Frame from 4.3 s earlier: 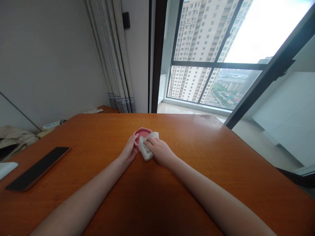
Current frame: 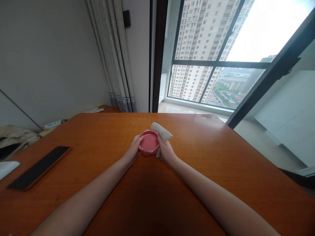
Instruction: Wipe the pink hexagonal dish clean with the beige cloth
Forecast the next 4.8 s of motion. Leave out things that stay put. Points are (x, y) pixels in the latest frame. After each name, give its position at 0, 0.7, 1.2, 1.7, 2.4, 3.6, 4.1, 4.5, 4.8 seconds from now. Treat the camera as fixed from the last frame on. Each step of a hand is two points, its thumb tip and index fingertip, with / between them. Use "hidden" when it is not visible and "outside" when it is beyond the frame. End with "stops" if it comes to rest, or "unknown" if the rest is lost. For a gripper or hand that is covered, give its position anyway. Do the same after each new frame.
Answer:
beige cloth: hidden (161, 137) (162, 135) (163, 134) (162, 143) (160, 145) (160, 145) (161, 145) (156, 148)

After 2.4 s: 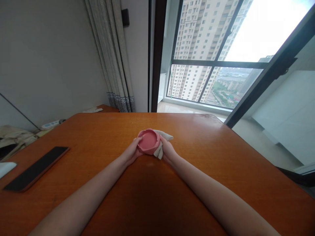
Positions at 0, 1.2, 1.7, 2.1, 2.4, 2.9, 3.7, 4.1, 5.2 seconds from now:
pink hexagonal dish: (149, 142) (147, 143) (147, 142) (149, 142) (144, 139) (144, 138) (144, 139) (155, 139) (198, 134)
beige cloth: (161, 142) (160, 144) (159, 145) (161, 144) (155, 147) (155, 147) (155, 151) stops
left hand: (144, 136)/(147, 135) (141, 135)/(143, 134) (141, 136)/(141, 134) (141, 136)/(140, 137) (137, 133)/(139, 131) (138, 133)/(139, 130) (136, 133)/(138, 131) (145, 136)/(150, 134) (151, 157)/(154, 156)
right hand: (159, 134)/(156, 135) (158, 135)/(154, 137) (158, 135)/(154, 137) (158, 136)/(155, 136) (154, 137)/(151, 137) (154, 137)/(151, 137) (156, 138)/(159, 129) (162, 134)/(159, 128) (202, 131)/(200, 130)

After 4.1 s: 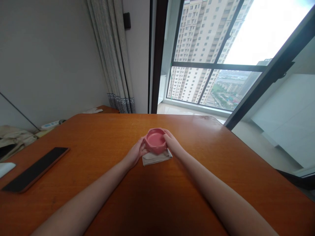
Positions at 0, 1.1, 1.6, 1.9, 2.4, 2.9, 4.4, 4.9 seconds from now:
pink hexagonal dish: (156, 141) (198, 136) stops
beige cloth: (157, 156) (157, 156) (155, 149) (156, 150) (147, 142) (150, 150) (146, 141) (146, 141)
left hand: (145, 137)/(150, 136) (151, 158)/(154, 158) (153, 156)/(152, 156) (152, 156)/(152, 156) (142, 140)/(142, 141) (148, 145)/(146, 147) (128, 139)/(126, 141) (128, 141)/(126, 143)
right hand: (162, 136)/(159, 130) (201, 133)/(199, 132) (203, 126)/(204, 122) (166, 130)/(161, 128) (144, 156)/(146, 160) (164, 141)/(159, 140) (166, 142)/(164, 134) (166, 141)/(162, 140)

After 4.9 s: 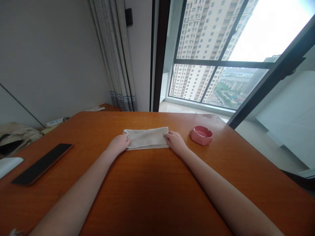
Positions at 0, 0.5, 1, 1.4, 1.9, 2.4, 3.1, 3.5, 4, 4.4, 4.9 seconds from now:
beige cloth: (147, 138) (149, 136) (149, 137) (150, 139) (149, 138) (149, 140) (140, 136) (143, 141) (145, 142) (157, 149) (220, 167)
left hand: (130, 139)/(128, 140) (130, 136)/(127, 139) (130, 137)/(126, 140) (131, 138)/(128, 140) (150, 148)/(154, 141) (133, 136)/(130, 131) (121, 128)/(117, 126) (151, 149)/(156, 142) (156, 152)/(158, 146) (143, 138)/(145, 139) (151, 146)/(153, 148)
right hand: (168, 139)/(163, 138) (172, 138)/(170, 139) (171, 140)/(170, 141) (173, 142)/(171, 141) (156, 143)/(154, 137) (160, 141)/(165, 133) (159, 144)/(157, 137) (156, 146)/(152, 139) (164, 137)/(159, 133) (154, 154)/(159, 155) (230, 167)/(217, 158)

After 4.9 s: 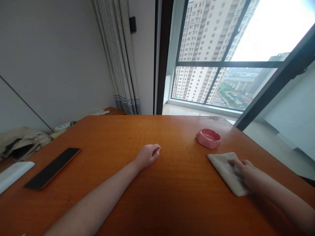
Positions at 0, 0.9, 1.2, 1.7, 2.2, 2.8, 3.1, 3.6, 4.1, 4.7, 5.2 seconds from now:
pink hexagonal dish: (209, 138) (209, 138) (209, 138) (209, 138) (206, 136) (158, 145) (121, 132) (116, 133) stops
beige cloth: (232, 173) (238, 174) (238, 174) (238, 174) (238, 174) (238, 174) (238, 174) (238, 174) (228, 175) (157, 169) (96, 169)
left hand: (158, 151)/(160, 153) (158, 157)/(161, 157) (158, 157)/(160, 157) (160, 157)/(155, 160) (159, 157)/(155, 159) (158, 158)/(153, 154) (129, 136)/(124, 137) (124, 138)/(120, 136) (159, 154)/(163, 152) (158, 173)/(161, 170) (110, 161)/(101, 166)
right hand: (243, 173)/(228, 163) (159, 155)/(151, 149) (158, 155)/(151, 149) (192, 135)/(190, 123) (198, 140)/(203, 143) (166, 157)/(164, 151) (175, 149)/(169, 145) (185, 146)/(184, 147) (212, 162)/(211, 158) (183, 142)/(181, 141) (178, 146)/(175, 144)

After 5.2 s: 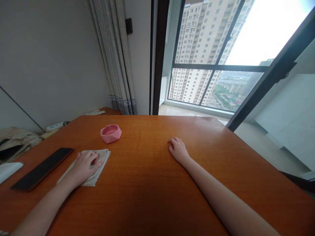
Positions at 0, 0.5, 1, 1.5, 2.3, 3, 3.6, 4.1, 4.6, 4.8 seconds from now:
pink hexagonal dish: (111, 134) (111, 134) (111, 134) (111, 134) (110, 132) (154, 140) (155, 142) stops
beige cloth: (88, 168) (84, 167) (84, 167) (84, 167) (84, 167) (84, 167) (84, 167) (87, 168) (93, 172) (122, 176)
left hand: (102, 161)/(94, 165) (153, 153)/(153, 155) (157, 151)/(158, 153) (157, 151)/(158, 152) (120, 133)/(115, 134) (161, 149)/(157, 145) (162, 153)/(160, 147) (92, 152)/(84, 153) (99, 152)/(93, 153) (129, 155)/(125, 154)
right hand: (170, 145)/(168, 144) (162, 143)/(159, 142) (158, 147)/(158, 149) (158, 147)/(158, 149) (160, 144)/(158, 144) (169, 134)/(166, 130) (163, 139)/(160, 135) (163, 138)/(161, 135) (164, 138)/(162, 134) (160, 138)/(159, 128)

